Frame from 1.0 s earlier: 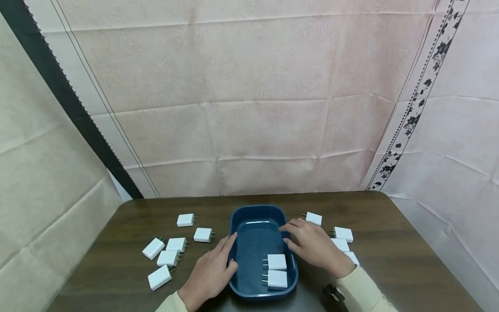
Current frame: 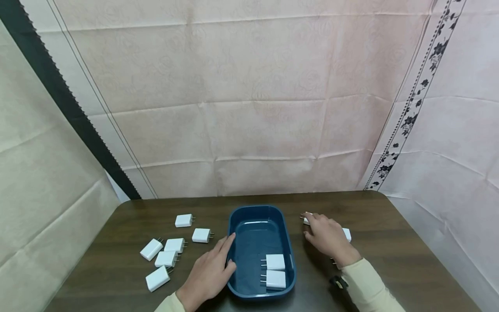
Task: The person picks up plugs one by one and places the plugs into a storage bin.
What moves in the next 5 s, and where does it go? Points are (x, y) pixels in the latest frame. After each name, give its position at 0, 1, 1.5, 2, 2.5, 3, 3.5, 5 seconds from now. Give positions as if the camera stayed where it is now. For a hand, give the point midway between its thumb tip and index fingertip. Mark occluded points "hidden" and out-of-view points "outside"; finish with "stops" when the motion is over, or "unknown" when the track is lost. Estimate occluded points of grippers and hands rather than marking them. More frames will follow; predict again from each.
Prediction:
white charger plug: (346, 234) (346, 234) (346, 234) (338, 232) (338, 233) (339, 231) (340, 225) (309, 214)
right hand: (303, 224) (335, 227) (339, 230) (340, 233) (340, 234) (342, 232) (343, 229) (310, 217)

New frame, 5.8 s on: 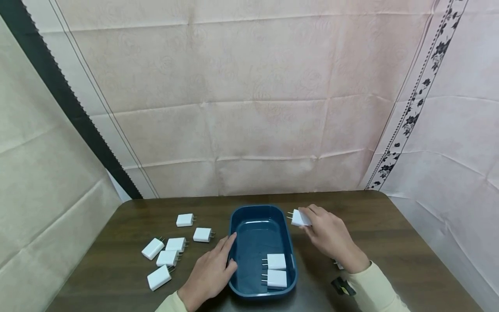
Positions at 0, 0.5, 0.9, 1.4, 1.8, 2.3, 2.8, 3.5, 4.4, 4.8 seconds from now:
white charger plug: (301, 218) (293, 223) (284, 229) (276, 239) (273, 245) stops
right hand: (299, 219) (290, 222) (281, 230) (274, 241) (271, 246) stops

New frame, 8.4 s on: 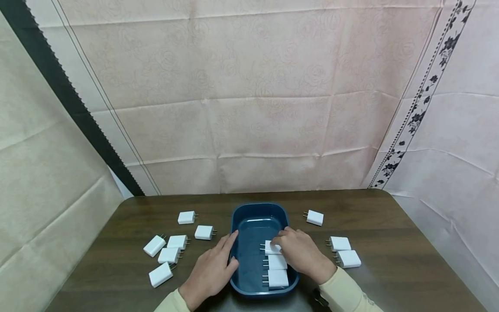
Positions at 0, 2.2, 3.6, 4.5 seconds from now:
right hand: (274, 249) (295, 222) (325, 240) (330, 246)

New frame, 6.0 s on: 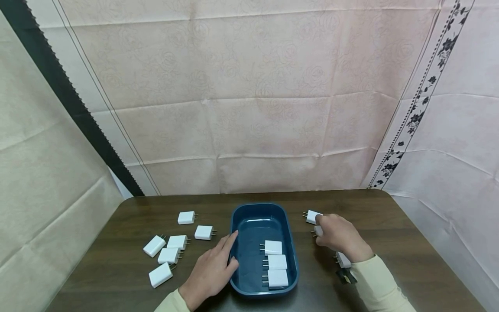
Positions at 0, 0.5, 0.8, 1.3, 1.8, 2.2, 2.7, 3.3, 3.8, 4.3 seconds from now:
white charger plug: (320, 231) (311, 227) (305, 225) (295, 226) (283, 233) (279, 236) (276, 238) (275, 237) (273, 234) (271, 232)
right hand: (316, 234) (307, 229) (300, 227) (288, 229) (275, 236) (270, 239) (267, 241) (266, 241) (265, 237) (264, 234)

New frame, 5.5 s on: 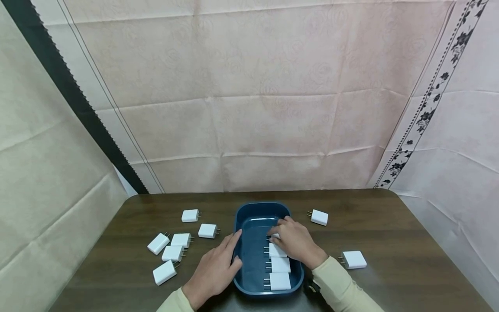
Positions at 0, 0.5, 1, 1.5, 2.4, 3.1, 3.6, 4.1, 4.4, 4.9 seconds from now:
white charger plug: (320, 218) (320, 218) (320, 218) (320, 218) (320, 218) (320, 218) (313, 219) (311, 214) (308, 208) (304, 206)
right hand: (268, 238) (268, 238) (268, 234) (281, 214) (305, 219) (311, 221) (311, 218) (308, 213) (304, 207) (300, 205)

